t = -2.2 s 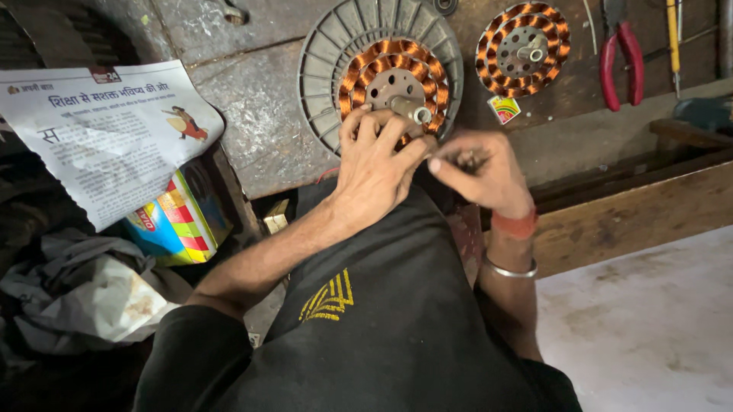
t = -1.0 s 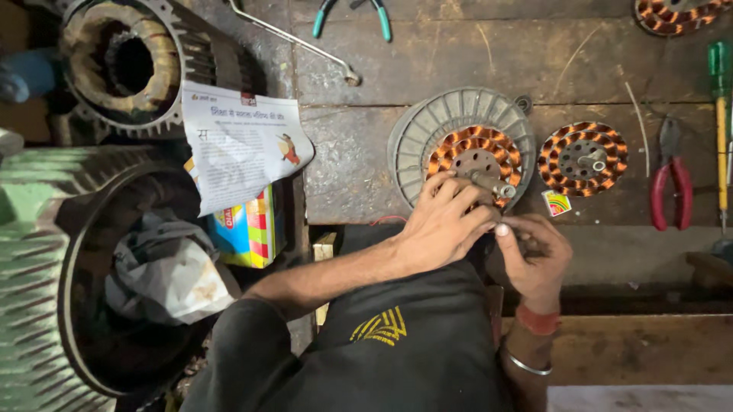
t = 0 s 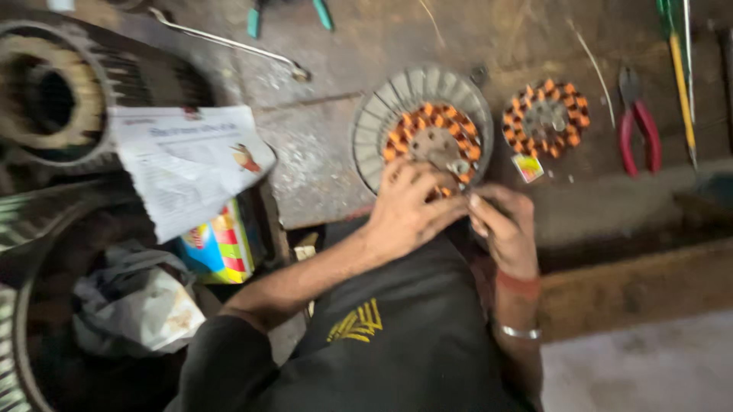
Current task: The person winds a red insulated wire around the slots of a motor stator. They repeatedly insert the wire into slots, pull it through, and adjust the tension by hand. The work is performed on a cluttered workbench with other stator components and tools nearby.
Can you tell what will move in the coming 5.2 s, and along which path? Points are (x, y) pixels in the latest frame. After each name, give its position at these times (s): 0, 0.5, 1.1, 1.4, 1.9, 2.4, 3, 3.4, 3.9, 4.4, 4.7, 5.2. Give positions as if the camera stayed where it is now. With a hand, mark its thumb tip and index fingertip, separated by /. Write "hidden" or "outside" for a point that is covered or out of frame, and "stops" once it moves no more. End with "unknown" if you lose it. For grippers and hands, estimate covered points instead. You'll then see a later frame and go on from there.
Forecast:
left hand: (458, 216)/(466, 199) (449, 214)/(456, 203) (448, 210)/(458, 197) (450, 206)/(459, 193) (440, 219)/(465, 201) (447, 211)/(459, 196) (450, 211)/(458, 196) (446, 213)/(457, 195) (447, 211)/(458, 189) (447, 209)/(455, 194) (444, 209)/(453, 199) (448, 209)/(449, 198)
right hand: (472, 197)/(466, 198) (467, 202)/(462, 201) (460, 200)/(463, 200) (461, 201)/(467, 199) (464, 203)/(467, 207) (465, 205)/(468, 205) (461, 209)/(468, 205) (461, 206)/(472, 204) (465, 202)/(470, 198) (466, 201)/(472, 199) (467, 195)/(472, 195) (474, 191)/(475, 189)

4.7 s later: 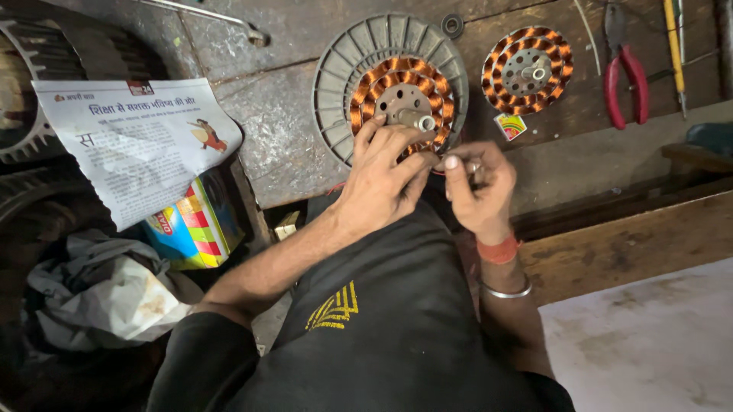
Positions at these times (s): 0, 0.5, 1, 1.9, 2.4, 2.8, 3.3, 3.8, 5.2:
left hand: (425, 173)/(433, 161) (429, 172)/(429, 161) (431, 171)/(434, 156) (432, 173)/(429, 160) (432, 177)/(441, 163) (432, 172)/(442, 150) (427, 168)/(433, 148) (426, 173)/(426, 159) (435, 155)/(435, 140)

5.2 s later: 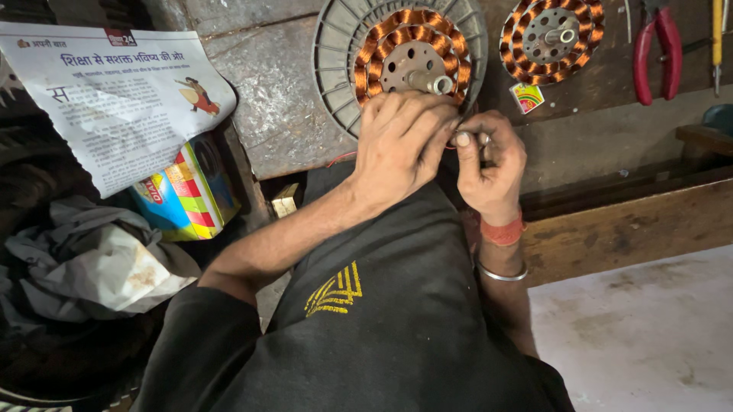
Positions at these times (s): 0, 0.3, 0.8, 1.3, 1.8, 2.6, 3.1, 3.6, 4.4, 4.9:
left hand: (448, 129)/(450, 111) (439, 146)/(449, 130) (440, 144)/(449, 118) (442, 143)/(451, 116) (448, 139)/(454, 117) (451, 137)/(456, 119) (447, 143)/(452, 120) (448, 143)/(454, 120) (451, 143)/(458, 123) (443, 144)/(452, 122)
right hand: (461, 131)/(465, 130) (467, 132)/(470, 127) (464, 131)/(469, 128) (464, 127)/(471, 123) (461, 133)/(468, 113) (467, 139)/(464, 141) (477, 123)/(483, 119) (468, 141)/(472, 137) (464, 148)/(466, 142) (470, 144)/(475, 138)

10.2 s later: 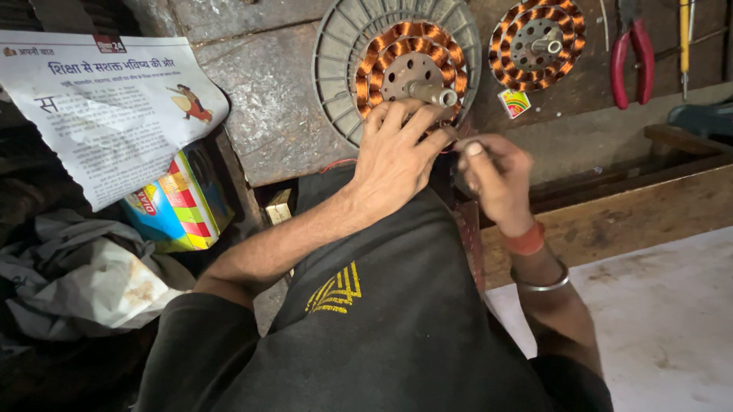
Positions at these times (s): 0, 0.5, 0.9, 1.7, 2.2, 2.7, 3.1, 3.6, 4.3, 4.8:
red insulated wire: (449, 149) (449, 146) (447, 148) (446, 145) (448, 147) (445, 150) (392, 167) (431, 181) (485, 216) (537, 226)
left hand: (432, 153)/(450, 130) (434, 151)/(451, 130) (434, 150)/(450, 130) (433, 148)/(449, 128) (436, 151)/(450, 131) (438, 162)/(442, 128) (357, 165)/(339, 162) (412, 196)/(406, 169) (439, 302)/(409, 296) (474, 286)/(519, 254)
right hand: (461, 148)/(462, 141) (457, 142)/(459, 135) (462, 143)/(467, 137) (459, 140)/(464, 137) (463, 143)/(468, 137) (462, 136)/(466, 132) (405, 165)/(414, 161) (420, 195)/(427, 191) (491, 239)/(493, 228) (540, 260)/(543, 239)

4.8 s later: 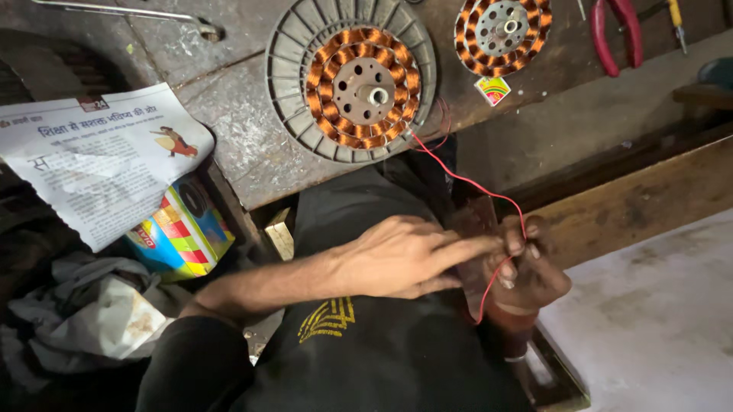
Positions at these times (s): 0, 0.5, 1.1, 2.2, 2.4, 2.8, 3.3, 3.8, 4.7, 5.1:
red insulated wire: (521, 220) (469, 229) (385, 246) (398, 173) (398, 197) (402, 203) (389, 183) (400, 165) stops
left hand: (453, 288)/(493, 251) (417, 271)/(434, 251) (364, 230)/(357, 210) (402, 262)/(381, 234) (387, 240)/(380, 225) (381, 243)/(388, 234) (368, 198)/(380, 174) (371, 179)/(387, 149) (379, 171)/(387, 153) (379, 170)/(387, 154)
right hand: (531, 255)/(527, 233) (469, 262)/(461, 252) (458, 220)/(456, 214) (402, 182)/(416, 167) (406, 172)/(422, 169) (415, 186)/(417, 180) (389, 185)/(399, 168) (408, 175)/(411, 162) (412, 167)/(407, 166) (411, 163)/(410, 155)

